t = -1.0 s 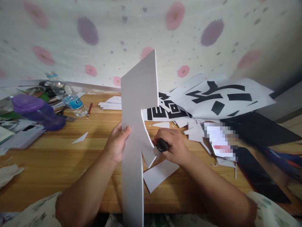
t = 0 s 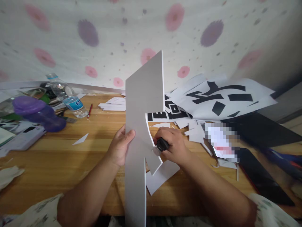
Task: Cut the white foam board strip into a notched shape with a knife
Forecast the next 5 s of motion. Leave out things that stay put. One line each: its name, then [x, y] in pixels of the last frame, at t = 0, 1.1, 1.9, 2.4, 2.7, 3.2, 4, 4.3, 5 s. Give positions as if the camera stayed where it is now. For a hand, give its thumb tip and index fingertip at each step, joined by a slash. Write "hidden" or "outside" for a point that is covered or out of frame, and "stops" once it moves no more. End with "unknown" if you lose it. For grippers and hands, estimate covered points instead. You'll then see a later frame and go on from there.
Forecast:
notched white foam board strip: [137, 140] [140, 140] [142, 142] [142, 142] [142, 143] [135, 142] [136, 139] [138, 139] [140, 140]
black utility knife: [162, 145] [164, 143] [165, 142] [165, 137] [165, 130] [166, 145] [164, 147] [164, 146] [165, 145]
left hand: [137, 130]/[139, 125] [139, 133]/[140, 126] [141, 136]/[142, 128] [142, 134]/[142, 128] [142, 135]/[142, 128] [136, 129]/[135, 123] [137, 130]/[137, 124] [137, 131]/[138, 125] [140, 133]/[140, 128]
right hand: [155, 140]/[157, 145] [159, 138]/[161, 144] [160, 138]/[161, 142] [161, 134]/[160, 138] [161, 127]/[161, 131] [158, 142]/[162, 146] [156, 140]/[162, 146] [157, 139]/[162, 146] [158, 136]/[163, 144]

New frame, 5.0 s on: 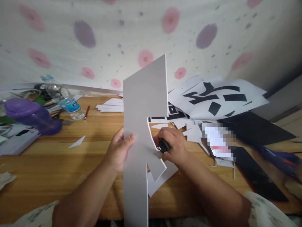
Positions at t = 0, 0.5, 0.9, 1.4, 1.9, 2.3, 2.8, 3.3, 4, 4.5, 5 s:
notched white foam board strip: [138, 141] [139, 142] [139, 141] [140, 143] [132, 147] [145, 121] [132, 115] [145, 170] [129, 155] [125, 151] [119, 149]
black utility knife: [163, 146] [164, 148] [165, 145] [166, 132] [172, 127] [172, 136] [149, 153] [181, 200] [201, 169] [176, 171] [181, 170]
left hand: [138, 135]/[138, 129] [138, 136]/[138, 130] [139, 137]/[138, 130] [138, 135]/[137, 129] [132, 123]/[125, 115] [147, 110]/[133, 95] [140, 103]/[133, 92] [147, 162]/[142, 145] [139, 142]/[140, 137] [150, 151]/[149, 131] [141, 153]/[148, 138]
right hand: [156, 137]/[161, 145] [158, 141]/[160, 148] [159, 138]/[162, 145] [160, 130]/[162, 135] [160, 128]/[159, 130] [159, 134]/[160, 137] [141, 160]/[144, 156] [182, 204]/[179, 198] [186, 169]/[182, 167] [172, 171]/[173, 164] [183, 166]/[174, 164]

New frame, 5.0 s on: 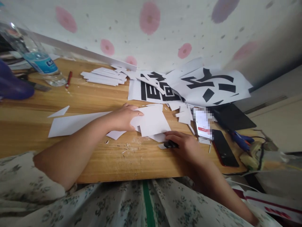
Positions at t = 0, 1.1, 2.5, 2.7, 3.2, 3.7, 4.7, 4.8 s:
notched white foam board strip: [113, 122] [114, 122] [106, 120] stops
black utility knife: [170, 144] [198, 135] [169, 134] [166, 133] [169, 126] [170, 124] [171, 131] [171, 131]
left hand: [135, 129]/[143, 116] [133, 129]/[144, 120] [137, 128]/[142, 119] [137, 128]/[143, 120] [144, 133]/[140, 131] [146, 133]/[142, 132] [140, 133]/[147, 122] [140, 134]/[146, 122]
right hand: [173, 142]/[165, 140] [187, 132]/[187, 123] [176, 126]/[179, 129] [171, 125]/[176, 127] [174, 115]/[179, 120] [150, 123]/[155, 127] [149, 127]/[154, 132] [148, 128]/[153, 133]

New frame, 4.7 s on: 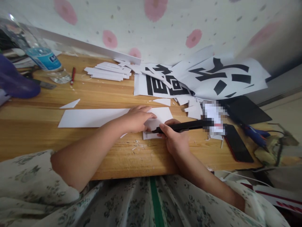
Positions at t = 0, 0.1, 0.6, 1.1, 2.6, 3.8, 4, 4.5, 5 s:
black utility knife: [184, 127] [184, 127] [185, 125] [184, 126] [189, 126] [214, 128] [218, 129] [223, 131] [227, 136]
left hand: [148, 130]/[155, 118] [149, 130]/[154, 118] [149, 129]/[154, 118] [149, 130]/[156, 118] [149, 131]/[157, 120] [147, 129]/[155, 120] [147, 130]/[155, 120] [146, 130]/[156, 120] [149, 138]/[157, 120]
right hand: [160, 123]/[165, 128] [159, 125]/[163, 129] [161, 123]/[164, 131] [158, 124]/[162, 131] [165, 124]/[171, 131] [189, 127]/[192, 131] [193, 127]/[196, 131] [196, 127]/[200, 132] [199, 130]/[202, 133]

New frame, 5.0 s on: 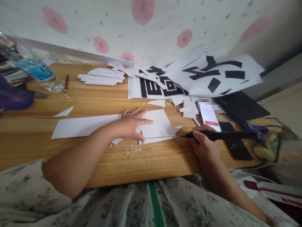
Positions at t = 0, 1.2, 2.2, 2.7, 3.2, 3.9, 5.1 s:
notched white foam board strip: [113, 122] [111, 133] [112, 136] [110, 139] [106, 142] stops
black utility knife: [219, 136] [186, 171] [224, 134] [206, 138] [188, 149] [186, 152] [191, 150]
thin white foam sliver: [158, 140] [162, 137] hidden hidden [182, 121] stops
left hand: [144, 141]/[152, 122] [149, 138]/[148, 117] [148, 142]/[147, 121] [144, 147]/[146, 138] [142, 146]/[148, 137] [144, 148]/[149, 138] [145, 147]/[149, 138]
right hand: [192, 131]/[196, 134] [173, 148]/[166, 144] [213, 131]/[215, 124] [176, 129]/[178, 128] [163, 136]/[164, 134] [162, 138]/[162, 134] [164, 136]/[166, 134]

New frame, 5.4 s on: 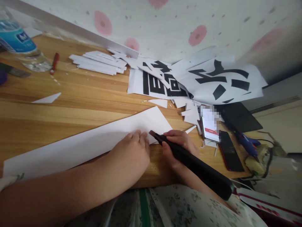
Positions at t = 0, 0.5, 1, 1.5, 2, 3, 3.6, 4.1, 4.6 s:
notched white foam board strip: [97, 141] [97, 142] [97, 142] [99, 140] [99, 140] [99, 140] [101, 139] [115, 130] [117, 131]
black utility knife: [193, 163] [192, 165] [187, 170] [187, 176] [187, 189] [186, 193] [209, 203] [186, 169] [200, 173]
left hand: [140, 151]/[146, 140] [142, 151]/[147, 141] [140, 153]/[146, 139] [139, 152]/[147, 138] [139, 151]/[147, 138] [139, 150]/[147, 138] [138, 150]/[146, 140] [141, 142]/[149, 135] [141, 142]/[147, 123]
right hand: [164, 143]/[167, 141] [163, 144]/[166, 141] [161, 149]/[163, 146] [162, 153]/[163, 150] [164, 160]/[165, 158] [165, 165]/[165, 164] [176, 169]/[181, 168] [179, 145]/[179, 141] [185, 150]/[184, 143]

